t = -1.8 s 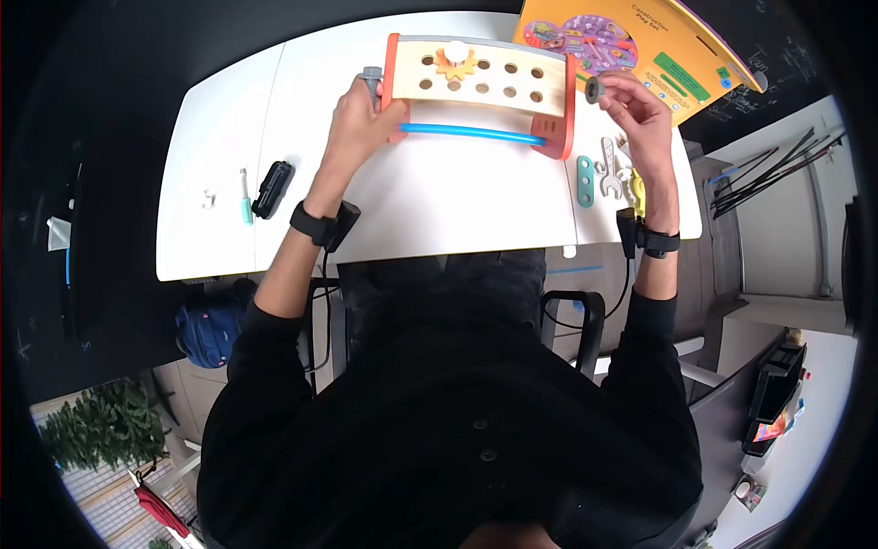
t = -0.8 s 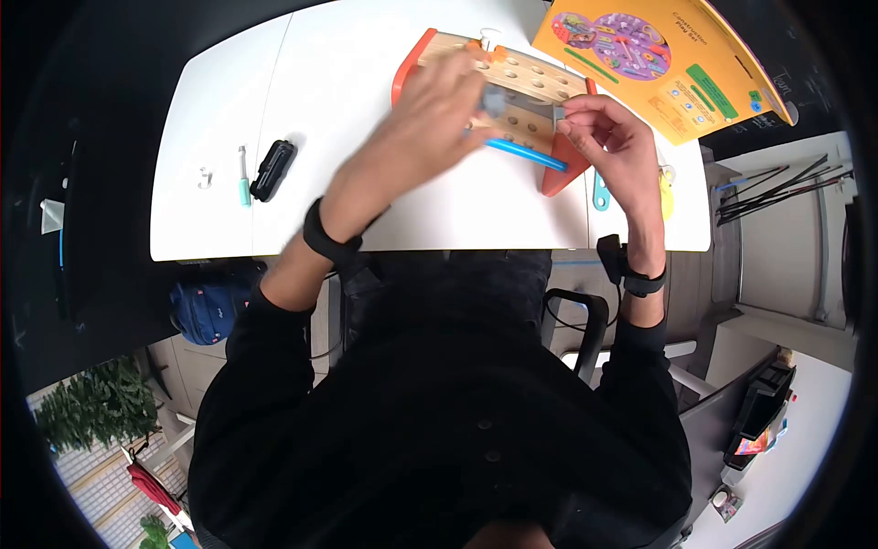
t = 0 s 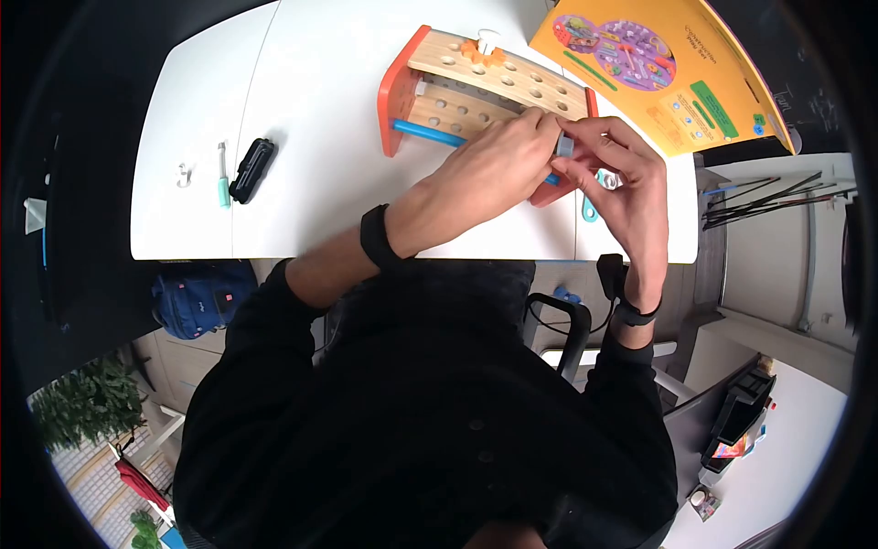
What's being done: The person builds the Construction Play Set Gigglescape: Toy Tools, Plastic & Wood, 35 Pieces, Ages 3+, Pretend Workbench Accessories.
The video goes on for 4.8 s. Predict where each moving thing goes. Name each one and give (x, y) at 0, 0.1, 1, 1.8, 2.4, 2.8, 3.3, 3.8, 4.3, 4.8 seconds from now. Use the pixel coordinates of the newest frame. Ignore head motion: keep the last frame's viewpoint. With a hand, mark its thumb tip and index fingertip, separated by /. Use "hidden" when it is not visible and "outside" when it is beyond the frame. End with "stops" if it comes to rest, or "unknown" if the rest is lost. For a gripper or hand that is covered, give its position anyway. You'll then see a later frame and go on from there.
dark gray toy nut: (564, 145) (558, 147) (547, 62) (534, 70) stops
left hand: (543, 158)/(547, 124) (545, 153)/(550, 120) (524, 108)/(519, 81) (518, 91)/(526, 71) (520, 99)/(523, 73) (517, 103)/(528, 73) (511, 95)/(517, 68) (507, 92)/(511, 63) stops
right hand: (560, 165)/(564, 120) (557, 159)/(559, 118) (555, 65)/(549, 42) (539, 71)/(538, 58) stops

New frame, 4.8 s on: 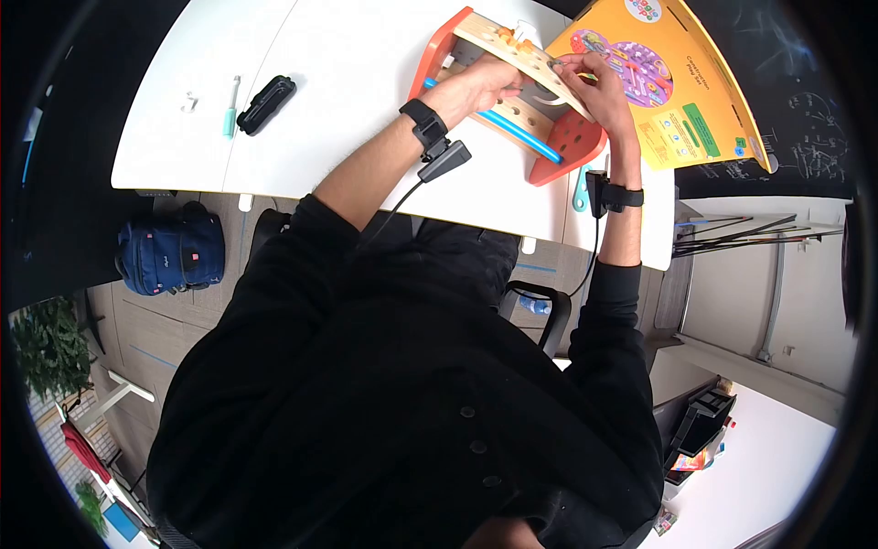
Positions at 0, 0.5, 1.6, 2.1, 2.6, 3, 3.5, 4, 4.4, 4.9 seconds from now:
gray toy bolt: hidden hidden hidden hidden hidden hidden hidden (554, 68) (555, 69) (558, 87)
dark gray toy nut: (554, 65) (553, 64) (553, 64) (553, 65) (552, 64) (552, 66) (552, 68) (552, 70) (554, 71) (558, 88)
left hand: (524, 81)/(533, 59) (521, 74)/(528, 55) (523, 72)/(531, 52) (527, 75)/(532, 61) (525, 73)/(530, 59) (524, 62)/(529, 62) (520, 74)/(531, 73) outside (466, 27)/(456, 31) (436, 73)/(442, 13)
right hand: (555, 65)/(561, 58) (555, 65)/(561, 58) (554, 66)/(560, 58) (553, 65)/(561, 60) (553, 65)/(559, 57) (555, 66)/(561, 61) (564, 75)/(567, 65) (591, 94)/(592, 100) (594, 98)/(578, 112) (591, 127)/(591, 114)

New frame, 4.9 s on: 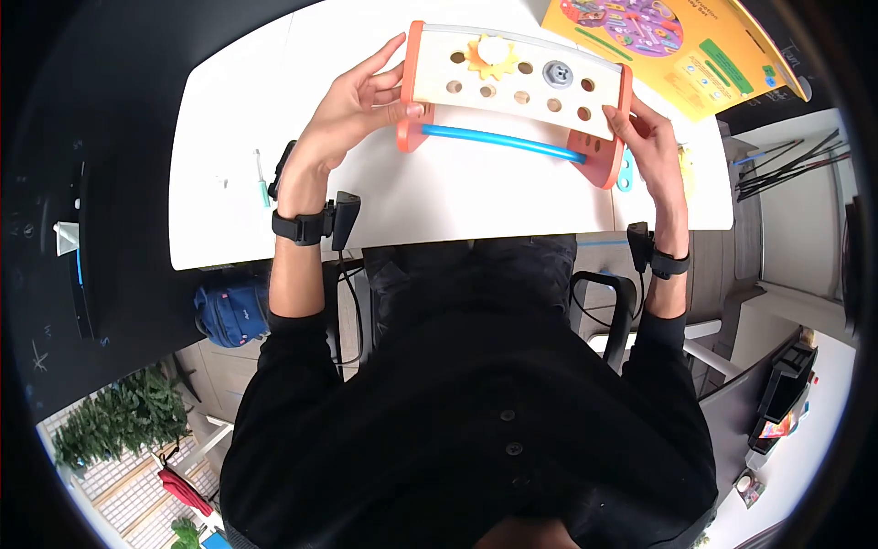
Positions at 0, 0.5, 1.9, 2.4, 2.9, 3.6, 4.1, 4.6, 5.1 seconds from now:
wooden toy workbench: (516, 96) (508, 111) (505, 111) (500, 97) (500, 90) (506, 93) (506, 92) (507, 95) (506, 85)
gray toy bolt: (557, 73) (546, 117) hidden hidden hidden hidden hidden hidden hidden
dark gray toy nut: (557, 74) (546, 116) (540, 151) (533, 142) (533, 136) (528, 137) (525, 138) (524, 139) (523, 131)
left hand: (420, 109)/(404, 41) (411, 137)/(393, 58) (425, 152)/(416, 83) (419, 133)/(411, 61) (444, 48)/(423, 33) (447, 46)/(424, 23) (444, 48)/(425, 25) (443, 44)/(424, 23) (438, 42)/(417, 20)
right hand: (605, 108)/(603, 89) (595, 145)/(606, 107) (586, 155)/(593, 109) (581, 153)/(589, 103) (577, 149)/(586, 96) (577, 153)/(584, 145) (578, 154)/(585, 148) (574, 157)/(585, 135) (573, 147)/(584, 127)

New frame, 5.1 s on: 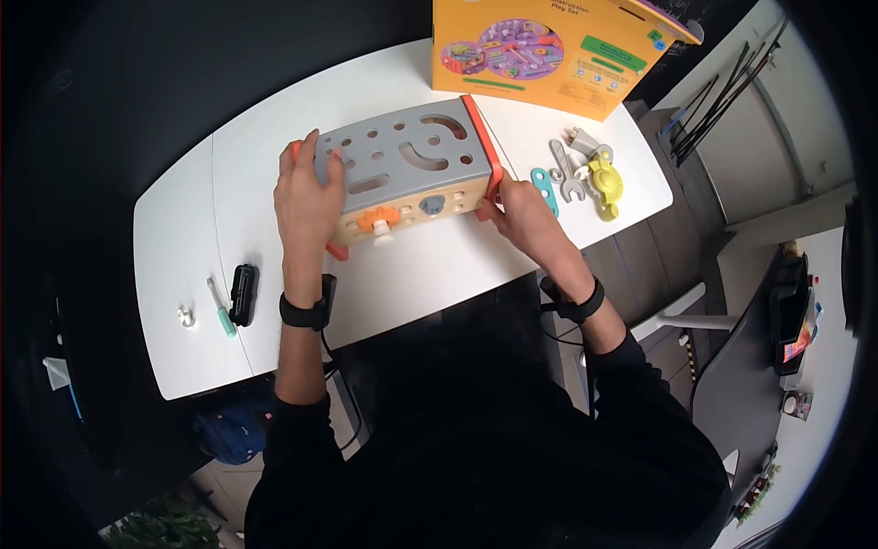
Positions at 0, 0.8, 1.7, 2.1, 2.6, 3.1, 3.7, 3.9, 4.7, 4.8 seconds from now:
white toy bolt: (582, 173) (582, 173) (582, 173) (582, 173) hidden hidden (584, 152) (537, 137) (469, 151) (478, 142)
left hand: (333, 147)/(311, 129) (334, 147)/(312, 130) (331, 145)/(309, 130) (332, 142)/(310, 127) (333, 145)/(313, 126) (330, 144)/(310, 126) (331, 145)/(310, 127) (332, 145)/(311, 127) (462, 163)/(462, 116) (475, 160)/(471, 113)
right hand: (486, 200)/(491, 176) (489, 195)/(491, 179) (484, 193)/(490, 191) (485, 194)/(490, 190) (576, 160)/(573, 146) (580, 165)/(575, 158) (575, 154)/(575, 136) (543, 155)/(536, 123) (497, 162)/(461, 128) (489, 158)/(465, 119)

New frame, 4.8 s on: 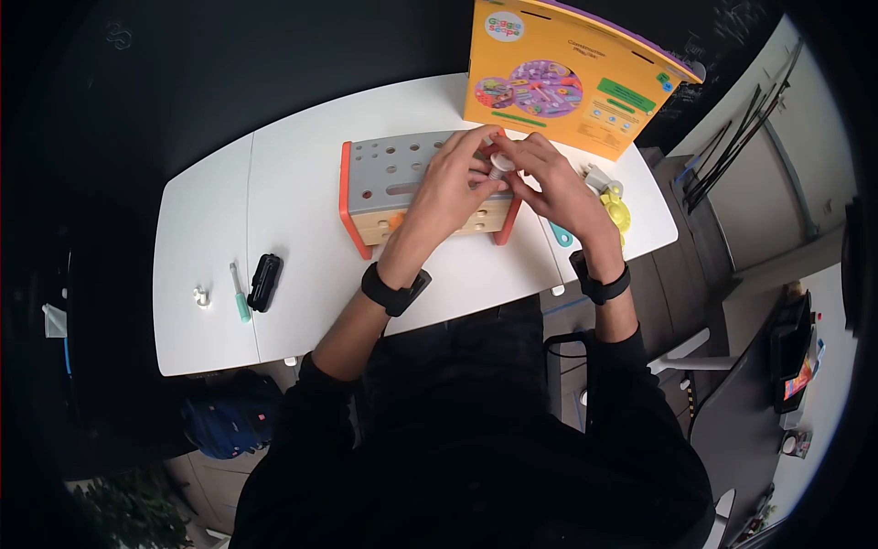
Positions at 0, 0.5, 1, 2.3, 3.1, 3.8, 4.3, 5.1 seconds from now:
yellow and gray toy circular saw: (613, 206) (613, 206) (613, 206) (613, 206) (613, 206) (613, 206) (612, 201) (488, 203)
left hand: (498, 175)/(498, 135) (494, 178)/(500, 136) (496, 179)/(500, 130) (485, 160)/(489, 126) (476, 158)/(474, 115) (471, 153)/(481, 136) (474, 165)/(490, 145) (411, 167)/(406, 105)
right hand: (510, 175)/(493, 139) (491, 178)/(494, 152) (495, 161)/(493, 139) (522, 145)/(512, 134) (535, 131)/(524, 126) (582, 182)/(600, 167) (598, 220)/(612, 215) (498, 247)/(515, 179)

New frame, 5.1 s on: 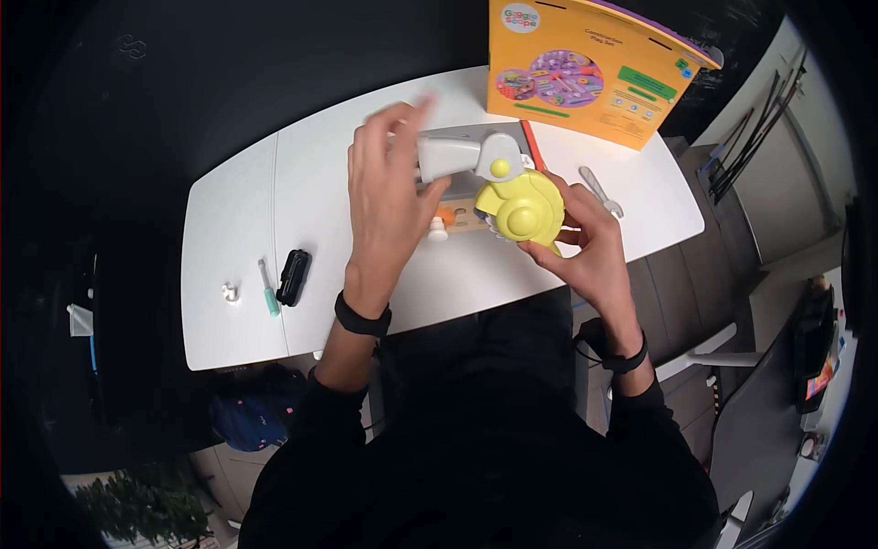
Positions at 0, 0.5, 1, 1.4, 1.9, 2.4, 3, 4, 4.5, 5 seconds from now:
yellow and gray toy circular saw: (510, 192) (335, 125) (375, 130) (374, 136) (371, 136) (366, 139) (374, 134) stops
teal three-hole strip: (586, 209) (586, 209) hidden hidden hidden (578, 215) (543, 199) (419, 173) stops
gray toy wrench: (599, 191) (599, 191) (599, 191) (599, 191) (599, 191) (599, 191) (599, 191) (599, 191) (602, 196) (610, 215)
left hand: (436, 160)/(427, 99) (369, 121)/(357, 113) (386, 149)/(384, 119) (388, 138)/(385, 127) (397, 138)/(387, 129) (392, 142)/(387, 126) (408, 218)/(411, 198) (459, 226)/(430, 172) (574, 275)/(590, 235) (583, 279)/(584, 226)
right hand: (524, 238)/(539, 169) (522, 199)/(540, 123) (512, 198)/(520, 129) (512, 197)/(520, 130) (533, 201)/(538, 127) (583, 231)/(591, 216) (558, 220)/(578, 207) (585, 165)/(586, 153) (616, 233)/(612, 212) (616, 264)/(613, 237)

